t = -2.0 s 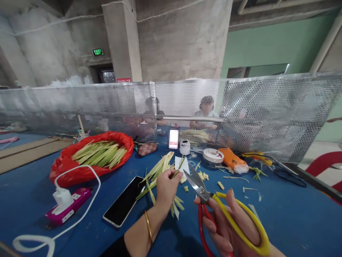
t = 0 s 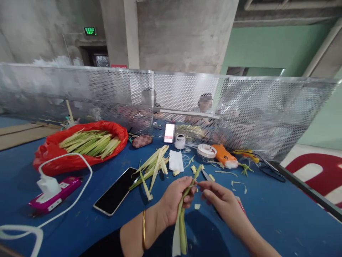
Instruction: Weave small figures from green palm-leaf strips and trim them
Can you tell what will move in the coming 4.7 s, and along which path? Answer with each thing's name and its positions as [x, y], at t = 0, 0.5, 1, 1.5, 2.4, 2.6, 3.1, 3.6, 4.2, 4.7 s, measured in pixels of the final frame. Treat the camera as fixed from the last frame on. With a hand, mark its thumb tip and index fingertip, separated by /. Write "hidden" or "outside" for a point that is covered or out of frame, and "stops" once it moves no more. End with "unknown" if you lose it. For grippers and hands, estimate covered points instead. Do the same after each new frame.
scissors with red and yellow handles: [209, 180] [209, 180] [209, 180] [209, 180] [209, 180] [215, 189] [229, 217] [226, 181] [285, 224] [216, 170]
split green palm leaf for a woven figure: [184, 196] [192, 193] [194, 192] [169, 190] [165, 181] [165, 182] [167, 185] [169, 188] stops
left hand: [194, 177]/[195, 183] [199, 193]/[195, 178] [202, 202]/[198, 180] [179, 169]/[178, 164] [174, 167]/[174, 163] [175, 166]/[175, 163] [179, 169]/[179, 166] [180, 171]/[181, 168] [184, 173]/[184, 171] [183, 174]/[183, 172]
right hand: [202, 189]/[198, 185] [202, 184]/[199, 185] [197, 189]/[198, 195] [200, 182]/[196, 172] [201, 169]/[200, 173] [222, 195]/[218, 190] [233, 223]/[218, 211] [227, 189]/[220, 187] [285, 232]/[274, 218] [220, 178]/[216, 171]

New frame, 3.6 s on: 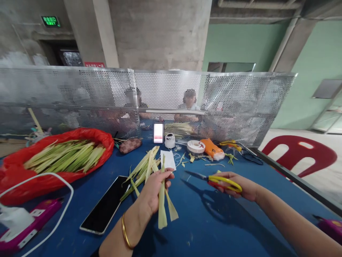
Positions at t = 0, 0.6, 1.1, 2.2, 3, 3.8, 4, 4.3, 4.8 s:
scissors with red and yellow handles: [214, 179] [265, 206] [204, 167] [215, 176] stops
split green palm leaf for a woven figure: [162, 193] [164, 193] [164, 192] [178, 190] [185, 194] [198, 183] [197, 185] [202, 184] [196, 186]
left hand: [171, 173]/[172, 170] [175, 175]/[175, 172] [174, 175]/[174, 173] [182, 178]/[183, 176] [187, 181]/[189, 183] [190, 192]/[192, 181] [191, 193]/[195, 190] [181, 182]/[185, 176] [198, 190]/[194, 174]
right hand: [216, 182]/[210, 181] [265, 210]/[256, 200] [210, 171]/[206, 165] [191, 183]/[190, 183] [186, 192]/[184, 187] [203, 184]/[204, 186] [198, 182]/[198, 184] [200, 175]/[200, 184] [196, 183]/[195, 182]

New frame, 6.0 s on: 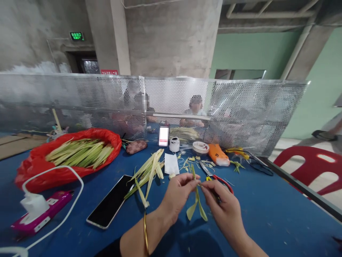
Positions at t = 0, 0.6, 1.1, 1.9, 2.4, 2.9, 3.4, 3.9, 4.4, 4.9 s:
split green palm leaf for a woven figure: [197, 189] [198, 190] [197, 194] [192, 196] [197, 194] [195, 192] [205, 196] [201, 195] [192, 188] [206, 199]
left hand: [200, 180]/[201, 179] [195, 180]/[196, 182] [193, 189]/[201, 177] [201, 192]/[205, 195] [202, 190]/[205, 195] [197, 182]/[200, 184] [208, 197]/[211, 200] [211, 202]/[213, 204] [196, 181]/[201, 183] [216, 214]/[218, 223]
right hand: [203, 188]/[200, 190] [197, 188]/[202, 198] [196, 189]/[203, 199] [204, 183]/[202, 180] [206, 180]/[204, 186] [200, 185]/[206, 198] [204, 193]/[200, 196] [205, 185]/[202, 188] [203, 185]/[204, 195] [200, 193]/[205, 202]

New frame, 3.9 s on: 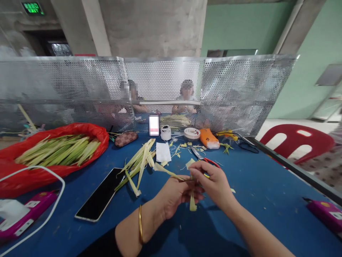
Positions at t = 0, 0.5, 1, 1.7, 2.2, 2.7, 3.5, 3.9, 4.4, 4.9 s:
split green palm leaf for a woven figure: [190, 180] [181, 174] [194, 183] [174, 168] [183, 173] [186, 174] [187, 173] [190, 176] stops
left hand: [199, 185]/[201, 186] [184, 167]/[189, 168] [203, 195]/[205, 203] [177, 163]/[180, 162] [187, 171]/[189, 174] [186, 171]/[190, 173] [188, 170]/[190, 176] [194, 172]/[194, 185] [189, 172]/[191, 180] [190, 176]/[195, 181]
right hand: [192, 170]/[191, 173] [192, 170]/[193, 179] [188, 178]/[193, 185] [186, 184]/[182, 181] [188, 178]/[183, 182] [187, 170]/[192, 180] [193, 170]/[190, 172] [192, 169]/[192, 176] [198, 166]/[192, 168] [208, 157]/[204, 160]

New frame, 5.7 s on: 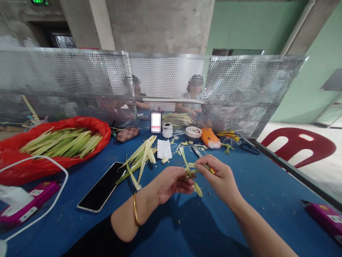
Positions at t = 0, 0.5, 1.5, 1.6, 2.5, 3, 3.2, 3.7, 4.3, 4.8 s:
split green palm leaf for a woven figure: [190, 173] [190, 173] [188, 173] [188, 173] [188, 166] [189, 167] [186, 169] [182, 170] [184, 164] [189, 169]
left hand: [192, 172]/[196, 177] [186, 170]/[193, 176] [187, 169]/[193, 178] [187, 168]/[192, 178] [186, 169]/[188, 171] [187, 170]/[188, 172] [187, 166]/[190, 173] [189, 165]/[192, 168] [190, 169]/[191, 162] [194, 170]/[195, 174]
right hand: [198, 165]/[196, 169] [198, 170]/[197, 175] [193, 171]/[191, 173] [193, 171]/[192, 172] [188, 177]/[183, 175] [184, 183]/[180, 184] [178, 199]/[173, 204] [177, 201]/[177, 211] [194, 166]/[191, 161] [192, 170]/[196, 175]

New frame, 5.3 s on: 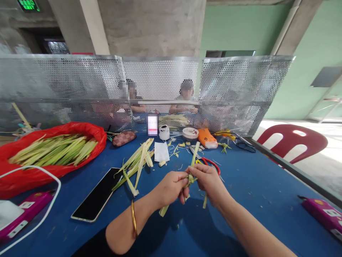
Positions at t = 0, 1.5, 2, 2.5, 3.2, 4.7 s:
left hand: [194, 179]/[190, 189] [186, 181]/[192, 187] [190, 173]/[190, 183] [190, 169]/[187, 177] [190, 176]/[186, 179] [191, 175]/[189, 178]

